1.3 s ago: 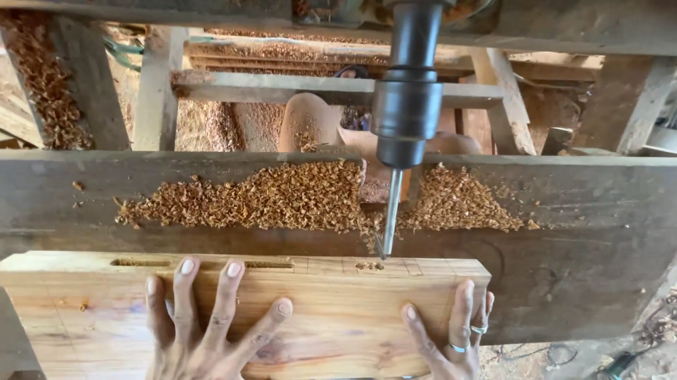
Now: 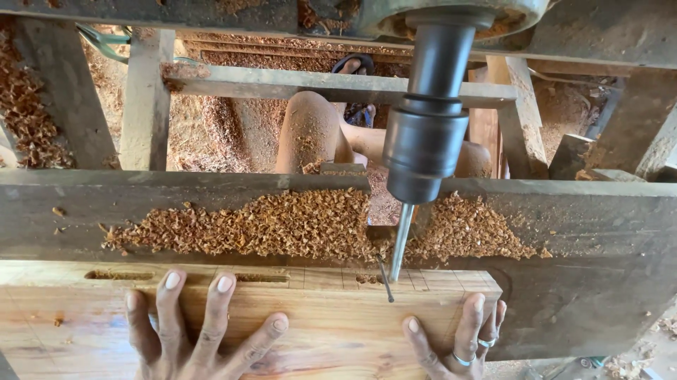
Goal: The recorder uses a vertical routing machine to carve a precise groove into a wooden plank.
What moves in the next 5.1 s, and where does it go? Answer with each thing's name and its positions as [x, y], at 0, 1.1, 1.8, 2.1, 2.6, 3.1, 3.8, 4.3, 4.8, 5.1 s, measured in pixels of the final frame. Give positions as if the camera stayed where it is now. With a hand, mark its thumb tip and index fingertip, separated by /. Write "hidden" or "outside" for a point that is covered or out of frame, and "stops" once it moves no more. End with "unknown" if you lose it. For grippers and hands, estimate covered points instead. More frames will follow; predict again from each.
left hand: [286, 369]/[280, 310] [280, 362]/[276, 310] [275, 374]/[271, 321] [278, 368]/[271, 314] [277, 368]/[270, 314] [274, 358]/[267, 310] [272, 351]/[266, 309] [273, 353]/[267, 309] outside/[268, 315] outside/[276, 326]
right hand: [391, 364]/[408, 320] [396, 343]/[409, 311] [386, 374]/[399, 329] [385, 369]/[400, 326] [383, 368]/[400, 325] [380, 366]/[399, 322] [390, 343]/[396, 317] [391, 340]/[395, 317] [376, 359]/[396, 316] outside/[396, 321]

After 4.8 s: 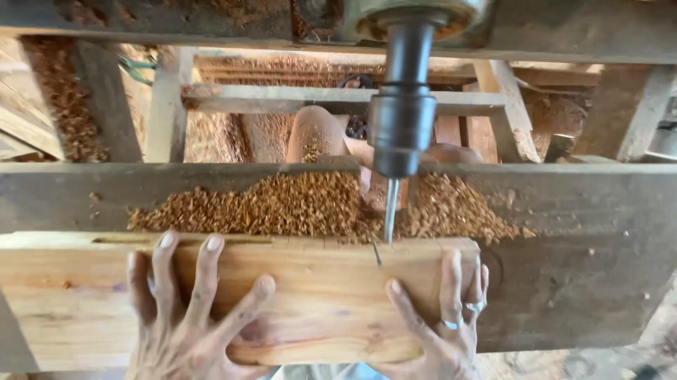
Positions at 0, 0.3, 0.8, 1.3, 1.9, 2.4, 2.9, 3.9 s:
light wooden plank with slots: [238, 302] [243, 317] [240, 317] [241, 311] stops
left hand: [281, 360]/[268, 282] outside/[275, 293] [281, 354]/[274, 300] [279, 347]/[274, 291] [279, 343]/[275, 290] [279, 340]/[274, 288] stops
right hand: [375, 342]/[391, 291] [363, 371]/[391, 297] [385, 360]/[398, 312] [385, 351]/[399, 305] [381, 352]/[399, 300] [383, 347]/[398, 299] [380, 348]/[400, 298] [384, 336]/[397, 295]

